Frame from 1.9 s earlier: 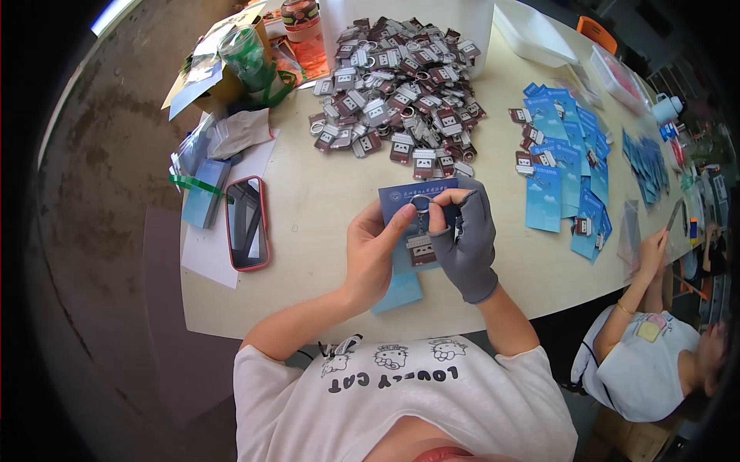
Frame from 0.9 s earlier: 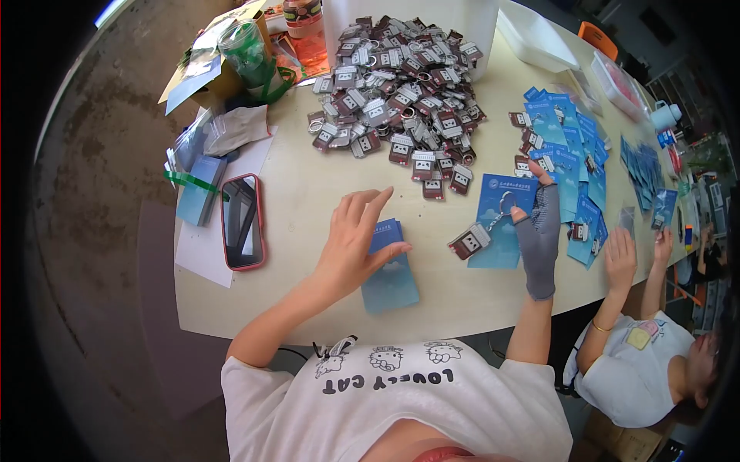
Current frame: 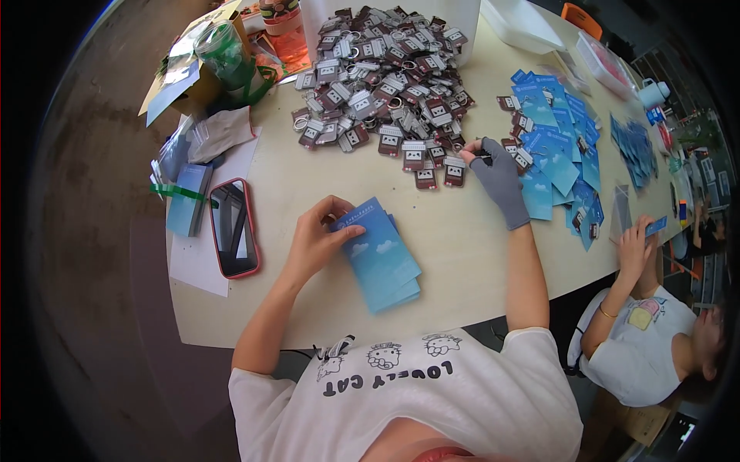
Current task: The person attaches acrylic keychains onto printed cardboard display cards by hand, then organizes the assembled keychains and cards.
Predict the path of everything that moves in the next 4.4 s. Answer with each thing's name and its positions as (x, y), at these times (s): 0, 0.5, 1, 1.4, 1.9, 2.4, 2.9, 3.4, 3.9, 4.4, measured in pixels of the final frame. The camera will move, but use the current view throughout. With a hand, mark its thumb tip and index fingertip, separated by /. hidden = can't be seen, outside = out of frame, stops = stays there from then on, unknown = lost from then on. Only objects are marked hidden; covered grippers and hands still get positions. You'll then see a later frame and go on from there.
blue printed display card: (376, 248) (378, 246) (383, 239) (387, 238) (434, 236) (520, 172) stops
blue printed display card: (399, 291) (399, 291) (399, 291) (399, 291) (399, 291) (352, 236) (338, 240) (371, 219) (402, 239) (520, 196)
brown and white acrylic keychain: (454, 171) (443, 224) (386, 260) (392, 266) (417, 272) (456, 233) (483, 204) (503, 183) stops
brown and white acrylic keychain: hidden hidden hidden hidden hidden hidden hidden (437, 260) (403, 277) (489, 206)
left hand: (361, 230)/(349, 213) (365, 230)/(349, 224) (378, 233)/(374, 219) (375, 230)/(378, 219) (384, 235)/(370, 196) (339, 214)/(324, 202) (317, 212)/(317, 208) (377, 214)/(374, 217) (393, 238)/(392, 219) (357, 244)/(337, 214)
right hand: (464, 155)/(468, 151) (473, 211)/(475, 204) (396, 221)/(399, 216) (394, 227)/(403, 206) (444, 220)/(449, 172) (483, 112)/(486, 108) (475, 91)/(480, 91) (418, 220)/(429, 206) (415, 230)/(431, 199) (532, 181)/(541, 151)

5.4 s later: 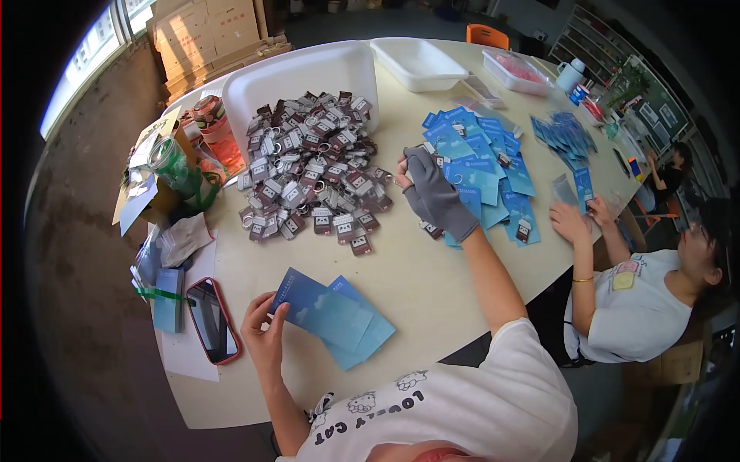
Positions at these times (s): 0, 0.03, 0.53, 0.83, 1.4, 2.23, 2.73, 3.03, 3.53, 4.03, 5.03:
blue printed display card: (320, 310) (319, 310) (331, 300) (337, 300) (397, 262) (454, 219) stops
blue printed display card: (364, 329) (364, 329) (364, 329) (364, 329) (364, 329) (333, 332) (313, 316) (313, 316) (335, 306) (337, 305) (453, 230)
brown and white acrylic keychain: (412, 209) (412, 209) (351, 321) (358, 319) (385, 296) (427, 215) (427, 215) (427, 215) (427, 215) (427, 215) hidden
brown and white acrylic keychain: hidden hidden hidden hidden hidden hidden (391, 240) (383, 239) (347, 334) (349, 333) (420, 228)
left hand: (284, 303)/(280, 304) (281, 303)/(277, 304) (328, 296)/(323, 290) (334, 296)/(333, 282) (320, 301)/(290, 281) (311, 315)/(308, 314) (288, 298)/(291, 295) (292, 298)/(291, 295) (320, 303)/(313, 300) (327, 301)/(325, 289) (324, 309)/(303, 292)
right hand: (402, 178)/(406, 169) (401, 183)/(404, 173) (348, 284)/(351, 277) (350, 284)/(353, 273) (407, 244)/(406, 215) (362, 191)/(363, 183) (386, 232)/(386, 224) (380, 244)/(382, 235) (340, 299)/(343, 291) (343, 291)/(345, 262) (359, 233)/(356, 224)

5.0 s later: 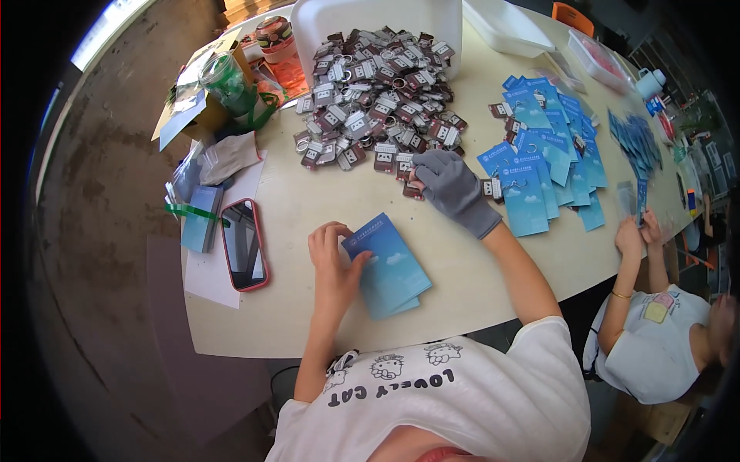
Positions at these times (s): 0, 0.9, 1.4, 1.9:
blue printed display card: (387, 262) (388, 256) (379, 261) (503, 208)
brown and white acrylic keychain: hidden (410, 271) (396, 284) (468, 217)
left hand: (367, 252)/(349, 231) (388, 245)/(391, 231) (379, 246)/(375, 227) (376, 257)/(349, 226)
right hand: (421, 180)/(420, 170) (402, 231)/(409, 210) (405, 236)/(413, 193) (506, 191)/(514, 153)

